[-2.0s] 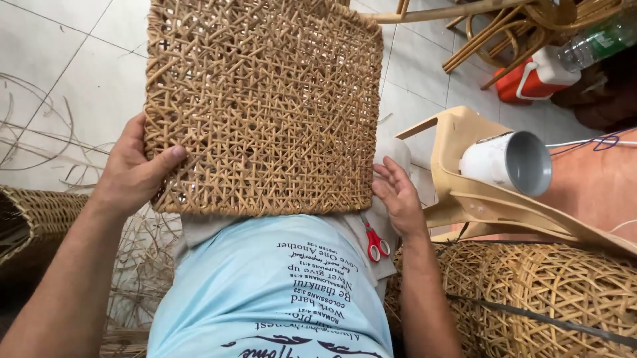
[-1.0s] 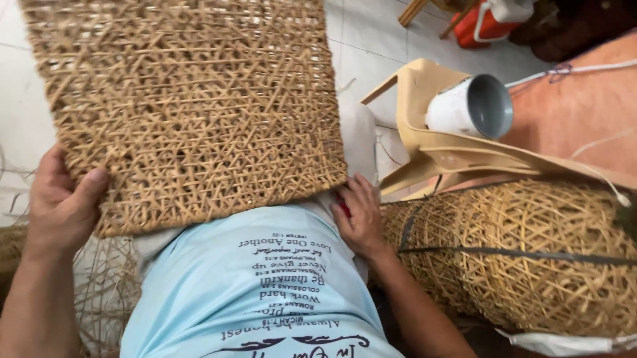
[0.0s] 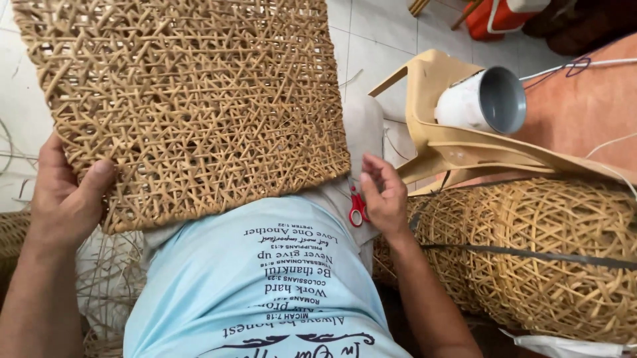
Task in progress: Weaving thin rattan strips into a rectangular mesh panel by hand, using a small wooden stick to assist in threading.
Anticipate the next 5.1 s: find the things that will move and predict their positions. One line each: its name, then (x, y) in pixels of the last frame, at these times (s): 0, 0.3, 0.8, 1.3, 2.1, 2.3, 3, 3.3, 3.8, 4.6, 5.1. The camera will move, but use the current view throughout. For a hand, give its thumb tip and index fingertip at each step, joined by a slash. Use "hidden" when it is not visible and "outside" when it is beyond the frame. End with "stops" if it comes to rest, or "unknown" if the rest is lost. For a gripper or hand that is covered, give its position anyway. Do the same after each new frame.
square woven rattan panel: (194, 92) (202, 96) (199, 90) (197, 87) (204, 87) (213, 88) stops
left hand: (107, 161)/(87, 118) (113, 165)/(94, 127) (111, 159)/(89, 130) (102, 163)/(55, 123) (94, 167)/(79, 135) (36, 177)/(60, 162) outside outside outside (1, 314)/outside (20, 289)/(6, 288)
right hand: (364, 176)/(365, 155) (348, 141)/(352, 115) (339, 145)/(347, 115) (344, 157)/(347, 129) (352, 163)/(350, 142) (359, 174)/(361, 152) (367, 180)/(364, 157) (368, 177)/(366, 156) (367, 179)/(364, 158) (367, 177)/(363, 157) (350, 182)/(353, 156)

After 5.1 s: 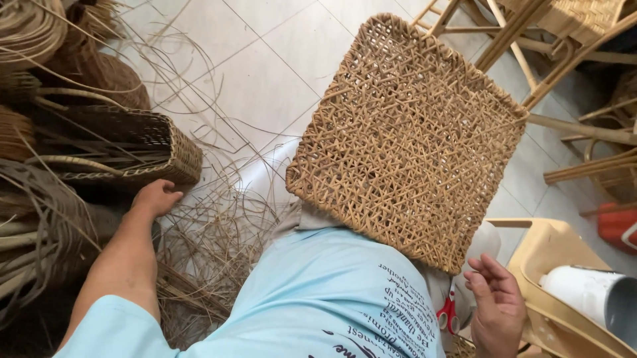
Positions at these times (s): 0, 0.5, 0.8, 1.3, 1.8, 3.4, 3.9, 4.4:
thin rattan strip: hidden hidden hidden hidden (192, 127) (346, 212) (371, 173) (382, 178)
left hand: (181, 193)/(172, 187) (235, 192)/(220, 176) (249, 196)/(232, 181) (241, 181)/(246, 185) (203, 137)/(198, 125) (255, 152)/(265, 153) unknown
right hand: (472, 276)/(485, 257) (428, 267)/(447, 241) (422, 262)/(440, 240) (419, 265)/(432, 242) (422, 261)/(433, 239) (431, 292)/(407, 286) (573, 313)/(550, 309) outside/(632, 314)

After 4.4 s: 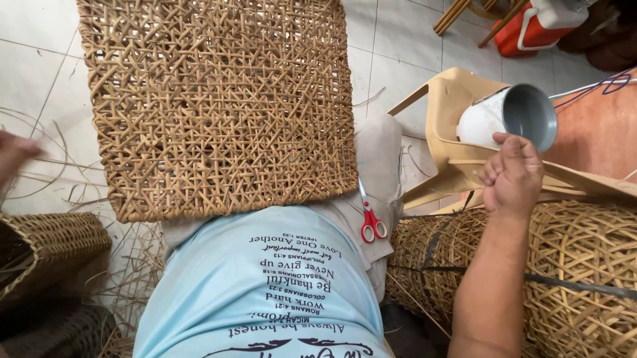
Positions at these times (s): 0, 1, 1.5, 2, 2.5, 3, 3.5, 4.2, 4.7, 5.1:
square woven rattan panel: (221, 101) (221, 101) (221, 101) (221, 101) (221, 101) (221, 101) (214, 89) (218, 72) (223, 78) (227, 82)
thin rattan strip: (226, 143) (262, 141) outside (80, 108) stops
left hand: (43, 141)/(33, 147) (171, 186)/(175, 184) outside (8, 264)/outside (14, 301)/outside (141, 293)/(128, 283) (144, 222)/(129, 219) (110, 159)/(88, 171) (91, 168)/(71, 183) (103, 166)/(81, 177)
right hand: (513, 136)/(498, 141) (463, 138)/(455, 129) (407, 166)/(377, 133) (378, 199)/(362, 174) (377, 198)/(363, 175) (333, 204)/(329, 183) (233, 190)/(232, 147) (232, 168)/(236, 133) (235, 164)/(240, 129) (236, 163)/(241, 131)

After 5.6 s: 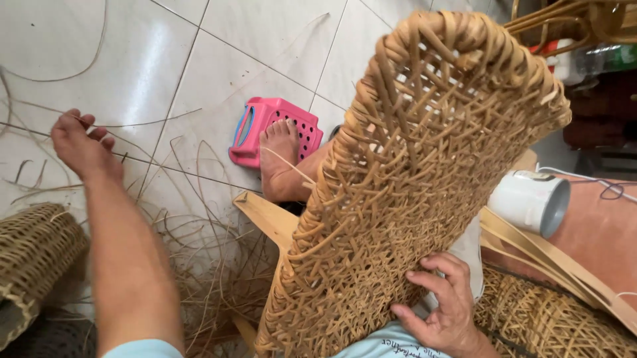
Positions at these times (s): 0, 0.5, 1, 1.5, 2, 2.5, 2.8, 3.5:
square woven rattan panel: (408, 189) (394, 188) (419, 220) (417, 235) (405, 230) (381, 214) (393, 204) (399, 207)
thin rattan strip: (70, 115) (116, 169) (88, 342) hidden hidden hidden hidden hidden
long pale rattan strip: hidden hidden hidden hidden hidden hidden (79, 189) (82, 168)
left hand: (69, 121)/(77, 116) (165, 201)/(168, 198) (125, 345)/(134, 345) unknown
right hand: (395, 307)/(412, 276) (398, 310)/(417, 281) (410, 353)/(425, 329) (403, 357)/(411, 338) outside/(398, 334) (368, 337)/(372, 318) (367, 321)/(376, 314) (368, 312)/(378, 308)

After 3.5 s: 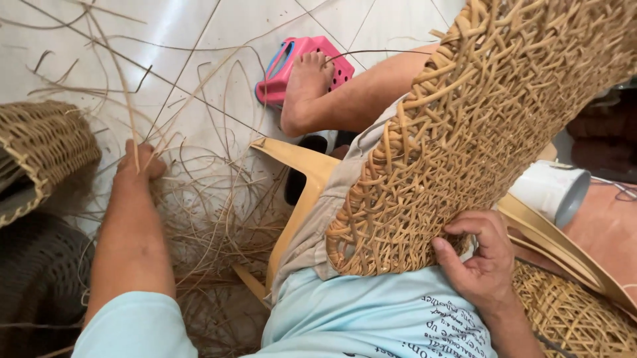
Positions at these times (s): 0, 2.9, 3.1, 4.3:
square woven rattan panel: (478, 134) outside stops
long pale rattan strip: (125, 89) outside outside outside
right hand: (436, 237)/(448, 233) outside outside outside

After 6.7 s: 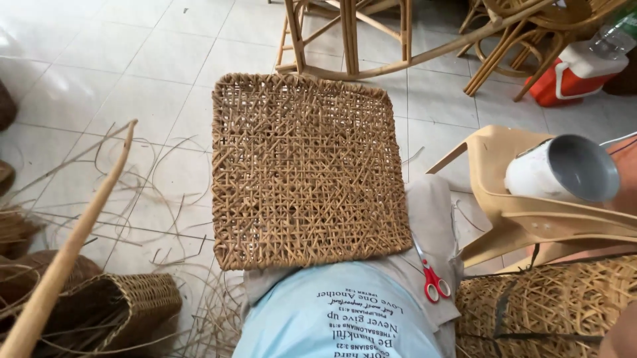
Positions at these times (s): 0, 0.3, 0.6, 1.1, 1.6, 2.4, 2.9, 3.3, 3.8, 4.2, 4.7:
long pale rattan strip: (75, 244) (81, 224) (91, 114) (168, 324) (364, 296) (318, 271) (316, 263) (313, 263) (317, 266) (335, 255) (292, 140)
right hand: (431, 151)/(441, 159) (445, 162)/(448, 169) outside (501, 306)/(477, 290) (366, 298)/(347, 292) (339, 297)/(328, 299) (324, 301)/(329, 300) (317, 300)/(336, 297) (320, 303)/(347, 297) (367, 213)/(362, 212) (537, 102)/(531, 95)

